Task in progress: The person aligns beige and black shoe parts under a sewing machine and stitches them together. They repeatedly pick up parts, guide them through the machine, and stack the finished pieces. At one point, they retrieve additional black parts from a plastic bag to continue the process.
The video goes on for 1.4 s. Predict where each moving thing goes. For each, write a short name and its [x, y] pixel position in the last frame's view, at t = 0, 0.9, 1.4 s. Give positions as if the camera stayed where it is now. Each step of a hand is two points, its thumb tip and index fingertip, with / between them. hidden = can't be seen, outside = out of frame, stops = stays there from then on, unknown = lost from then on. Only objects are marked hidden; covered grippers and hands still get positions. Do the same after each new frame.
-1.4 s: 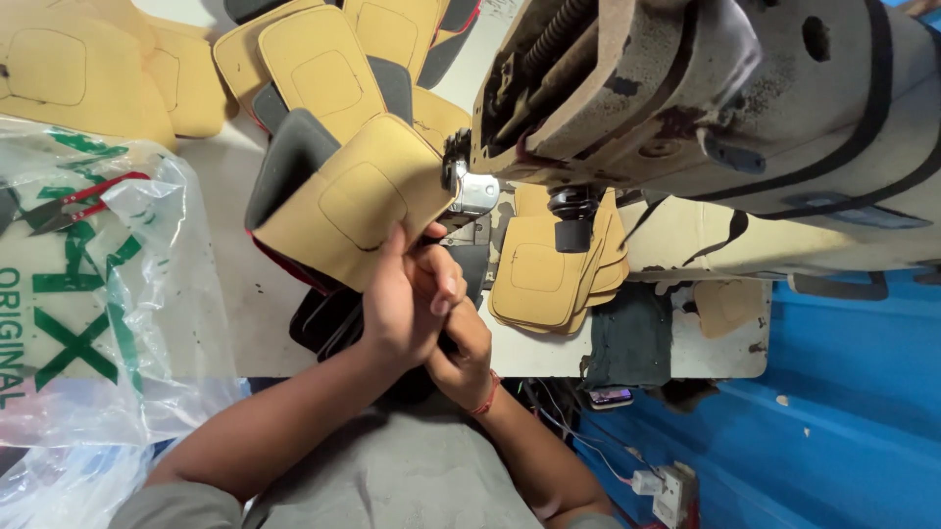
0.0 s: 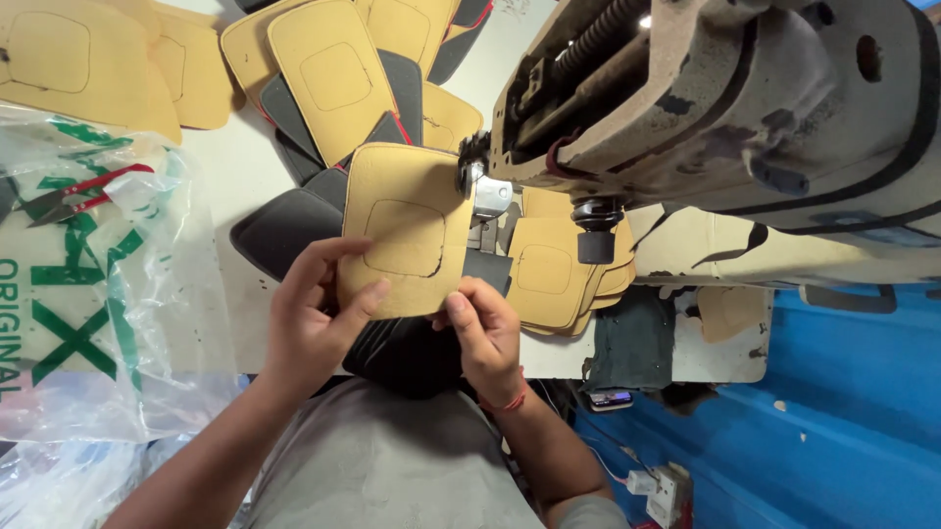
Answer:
beige shoe part with black backing: [407, 231] [411, 139] [416, 119]
left hand: [381, 288]/[364, 246] [403, 197]/[385, 160] [402, 177]/[387, 137]
right hand: [454, 300]/[438, 301] [696, 303]/[714, 298] [779, 296]/[797, 285]

